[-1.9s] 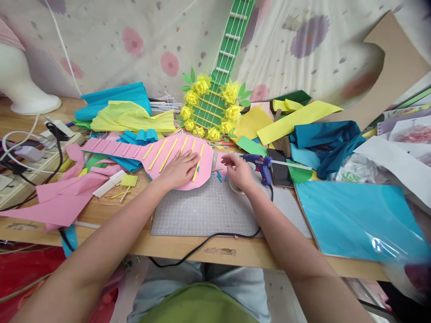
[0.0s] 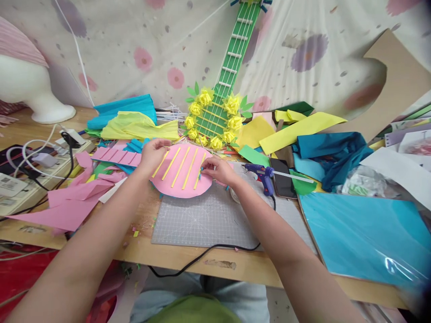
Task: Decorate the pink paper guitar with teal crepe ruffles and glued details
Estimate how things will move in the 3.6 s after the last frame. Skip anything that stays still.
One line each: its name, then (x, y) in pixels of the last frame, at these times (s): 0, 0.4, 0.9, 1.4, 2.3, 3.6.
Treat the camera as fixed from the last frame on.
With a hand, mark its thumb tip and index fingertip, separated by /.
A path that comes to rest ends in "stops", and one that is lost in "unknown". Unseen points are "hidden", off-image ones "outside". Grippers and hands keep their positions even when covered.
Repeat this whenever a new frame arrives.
blue hot glue gun: (263, 174) (263, 174) (263, 174) (262, 173) (233, 170) (234, 171)
left hand: (169, 149)/(171, 144) (200, 169)/(203, 168) (199, 171)/(202, 171) (198, 171)/(200, 169) (200, 165)/(199, 164) (201, 165)/(200, 165)
right hand: (203, 172)/(201, 169) (204, 172)/(203, 165) (240, 184)/(242, 183) (257, 179)/(266, 177) (225, 176)/(224, 173) (225, 177)/(225, 173)

